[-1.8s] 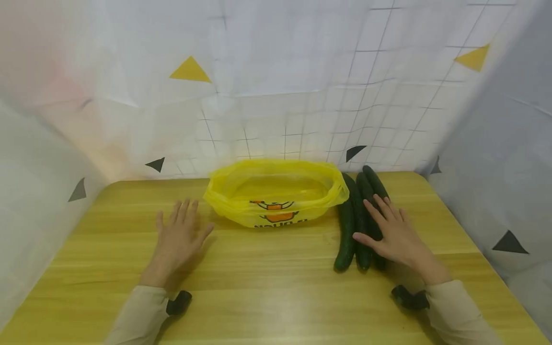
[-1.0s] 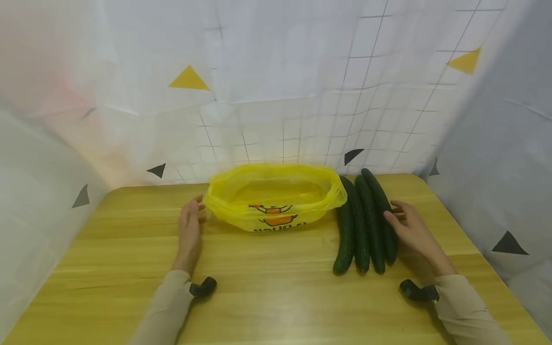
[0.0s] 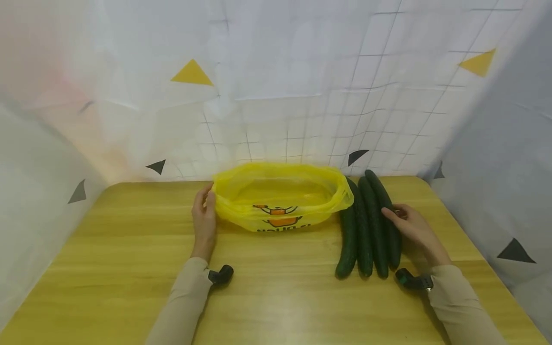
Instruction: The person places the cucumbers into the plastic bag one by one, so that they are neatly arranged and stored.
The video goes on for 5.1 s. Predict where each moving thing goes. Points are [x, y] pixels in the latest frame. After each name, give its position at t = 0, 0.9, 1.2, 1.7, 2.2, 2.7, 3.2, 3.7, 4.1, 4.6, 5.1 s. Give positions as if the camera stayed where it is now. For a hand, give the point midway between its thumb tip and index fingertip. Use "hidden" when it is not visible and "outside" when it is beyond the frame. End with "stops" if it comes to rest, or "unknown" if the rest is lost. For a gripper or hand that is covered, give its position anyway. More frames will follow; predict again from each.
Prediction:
dark green cucumber: [388, 218] [393, 215] [394, 212] [402, 201] [406, 188] [400, 173] [396, 161] [388, 154] [381, 150] [379, 145] [362, 144]
right hand: [394, 207] [402, 206] [406, 203] [415, 195] [417, 185] [411, 177] [406, 169] [399, 164] [392, 162] [388, 156] [373, 156]

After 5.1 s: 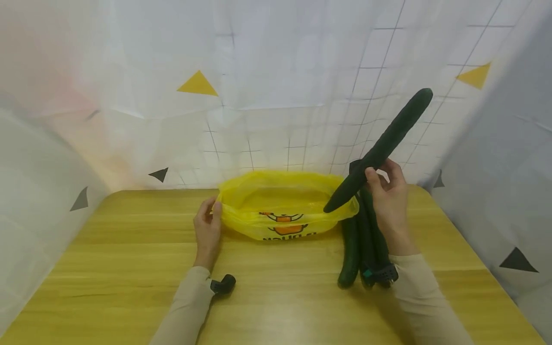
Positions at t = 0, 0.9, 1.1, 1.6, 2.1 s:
dark green cucumber: [379, 152] [348, 164] [343, 168] [323, 177] [307, 187]
right hand: [377, 164] [351, 173] [348, 174] [332, 183] [315, 190]

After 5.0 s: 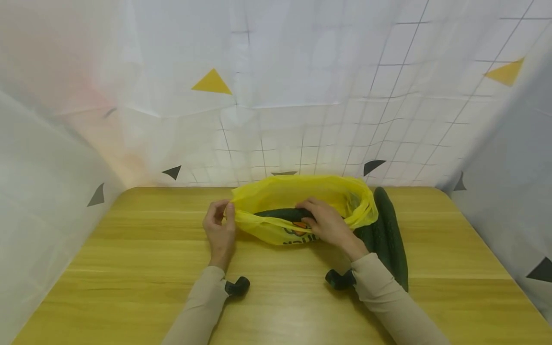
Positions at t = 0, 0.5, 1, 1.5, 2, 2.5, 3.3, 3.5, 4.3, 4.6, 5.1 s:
right hand: [304, 213] [303, 217] [304, 218] [306, 218] [307, 225] [313, 227] [332, 215] [343, 209] [372, 200] [383, 203] [394, 207]

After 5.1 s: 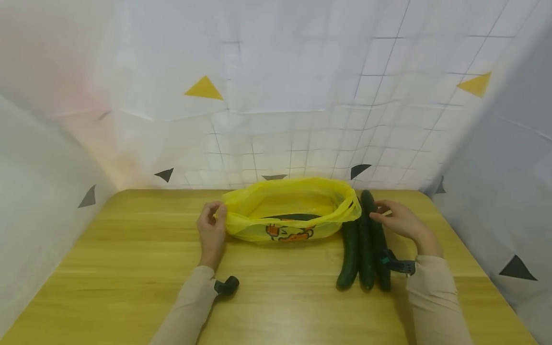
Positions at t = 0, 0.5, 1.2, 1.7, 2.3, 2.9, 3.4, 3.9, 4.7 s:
dark green cucumber: [378, 238] [378, 238] [378, 238] [378, 238] [379, 237] [379, 236] [385, 223] [389, 209] [417, 158]
right hand: [377, 209] [382, 212] [379, 220] [380, 219] [381, 218] [383, 218] [393, 205] [401, 191] [417, 164]

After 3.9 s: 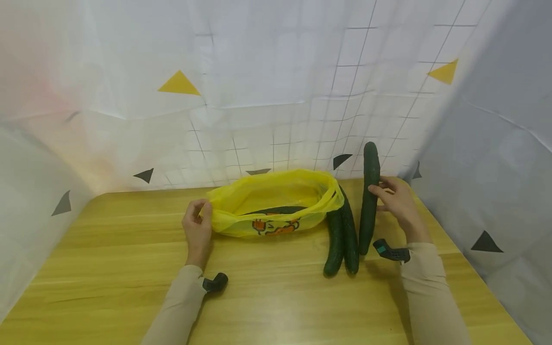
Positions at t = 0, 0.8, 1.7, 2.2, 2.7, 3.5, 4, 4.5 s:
dark green cucumber: [370, 196] [392, 146] [410, 143] [373, 150] [339, 159] [310, 182] [295, 186] [281, 194]
right hand: [381, 179] [394, 153] [404, 148] [370, 157] [342, 164] [314, 177] [299, 185] [287, 194]

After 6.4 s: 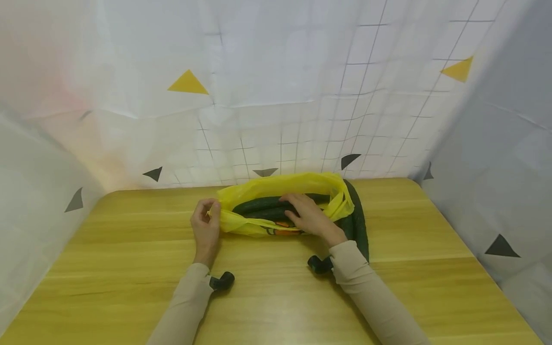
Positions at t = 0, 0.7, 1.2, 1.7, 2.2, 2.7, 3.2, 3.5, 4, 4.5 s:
right hand: [287, 206] [289, 207] [300, 199] [325, 184] [347, 176] [366, 178] [368, 192] [365, 199] [362, 205] [362, 206]

